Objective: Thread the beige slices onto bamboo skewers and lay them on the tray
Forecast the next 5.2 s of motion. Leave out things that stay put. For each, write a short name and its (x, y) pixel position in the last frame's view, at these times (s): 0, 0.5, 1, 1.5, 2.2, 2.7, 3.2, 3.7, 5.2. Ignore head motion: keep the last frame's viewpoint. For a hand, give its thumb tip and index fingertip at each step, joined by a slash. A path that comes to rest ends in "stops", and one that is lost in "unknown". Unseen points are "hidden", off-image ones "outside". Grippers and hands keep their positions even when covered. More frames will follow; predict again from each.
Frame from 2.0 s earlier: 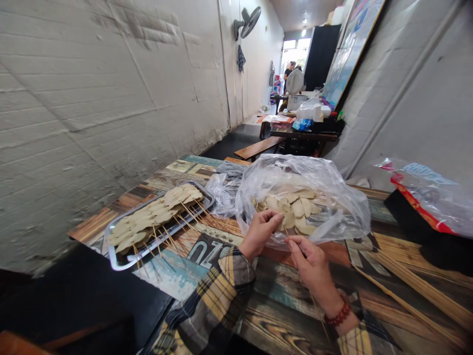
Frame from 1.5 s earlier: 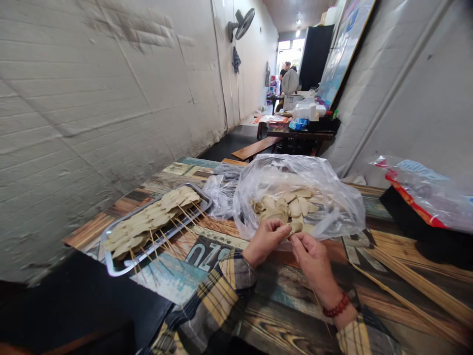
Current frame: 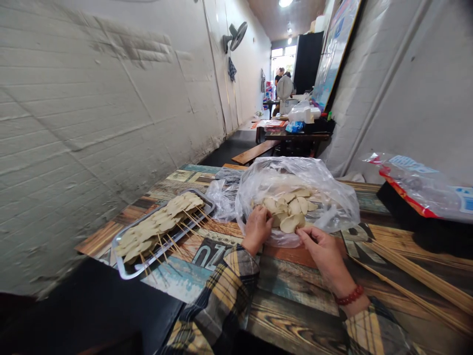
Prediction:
bamboo skewer: (305, 233) (305, 230) (296, 237) stops
beige slice: (290, 224) (291, 218) (284, 229) stops
left hand: (271, 220)/(272, 220) (273, 211)/(265, 212) (270, 210)/(265, 205) (268, 209)/(264, 205) (269, 210)/(268, 208) (274, 212)/(270, 209) (268, 208)/(267, 211) (268, 209)/(267, 213) (273, 209)/(273, 211)
right hand: (298, 231)/(297, 238) (302, 229)/(296, 227) (294, 238)/(289, 238) (293, 242)/(287, 241) (295, 241)/(288, 240) (296, 239)/(288, 237) (294, 241)/(287, 239) (294, 242)/(288, 239) (292, 239)/(287, 239)

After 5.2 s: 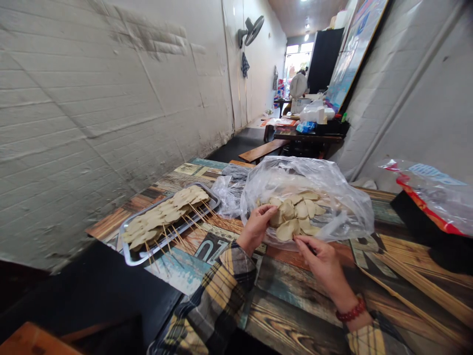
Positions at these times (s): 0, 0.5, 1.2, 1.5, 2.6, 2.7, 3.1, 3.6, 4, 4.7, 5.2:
left hand: (280, 210)/(279, 211) (277, 209)/(276, 206) (278, 210)/(277, 213) (279, 211)/(277, 214) (290, 218)/(288, 224) (292, 220)/(288, 227) (281, 209)/(283, 212) (278, 208)/(276, 213) (277, 207)/(276, 211) (280, 210)/(279, 216) (285, 214)/(283, 217)

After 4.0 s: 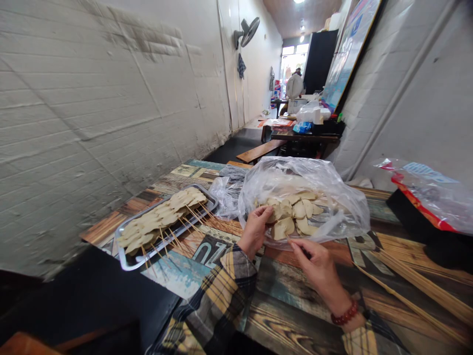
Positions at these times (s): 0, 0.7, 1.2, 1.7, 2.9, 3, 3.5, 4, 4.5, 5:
bamboo skewer: (294, 244) (294, 243) (297, 242) (296, 241) (295, 241) (294, 241) (296, 244) (298, 245) (321, 234) (317, 235)
beige slice: (284, 229) (285, 228) (288, 227) (285, 227) (286, 227) (286, 227) (289, 229) (293, 232) (311, 223) (307, 223)
beige slice: (277, 214) (281, 217) (282, 215) (280, 216) (282, 215) (282, 215) (285, 217) (288, 222) (306, 212) (303, 213)
left hand: (274, 208)/(274, 212) (278, 211)/(277, 216) (282, 215)/(281, 217) (279, 210)/(280, 211) (281, 212)/(281, 212) (280, 212)/(281, 212) (285, 215)/(284, 221) (289, 218)/(287, 226) (273, 212)/(274, 212) (272, 219)/(274, 220)
right hand: (293, 244)/(286, 245) (293, 245)/(286, 245) (295, 240)/(289, 241) (294, 241)/(289, 241) (294, 241)/(288, 240) (293, 242)/(287, 240) (294, 243)/(288, 244) (295, 242)/(290, 247) (319, 231)/(315, 236) (314, 233)/(309, 237)

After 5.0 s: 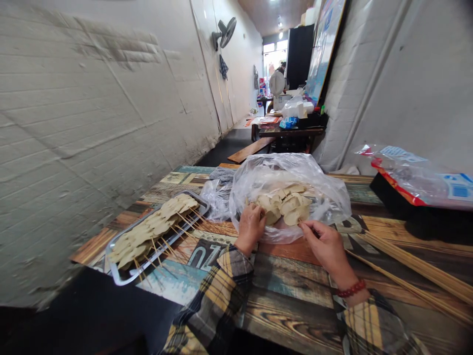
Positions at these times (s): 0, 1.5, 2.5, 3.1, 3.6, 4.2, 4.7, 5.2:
bamboo skewer: (305, 226) (295, 233) (292, 237) stops
beige slice: (295, 216) (284, 227) (282, 232) stops
beige slice: (290, 207) (277, 219) (275, 224) stops
beige slice: (270, 213) (261, 205) (258, 201) (260, 203) (261, 201) (260, 205) stops
left hand: (263, 217)/(266, 217) (261, 206)/(257, 204) (255, 202)/(253, 201) (257, 203)/(256, 203) (260, 206)/(259, 203) (257, 206)/(255, 204) (255, 205)/(256, 207) (258, 206)/(258, 209)
right hand: (302, 225)/(299, 230) (294, 233)/(290, 238) (291, 239)/(287, 243) stops

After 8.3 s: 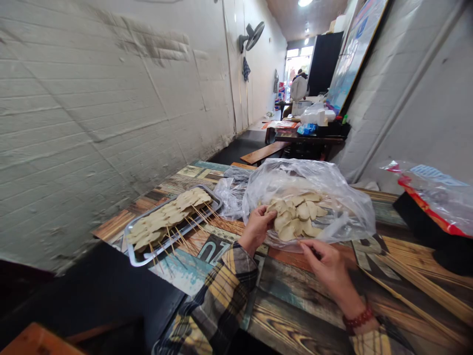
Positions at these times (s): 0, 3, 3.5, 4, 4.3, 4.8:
beige slice: (283, 223) hidden hidden hidden (289, 218) (292, 218)
left hand: (280, 212)/(276, 213) (277, 208)/(278, 206) (279, 209)/(281, 207) (280, 209)/(283, 207) (288, 217)/(288, 214) (289, 216)/(288, 216)

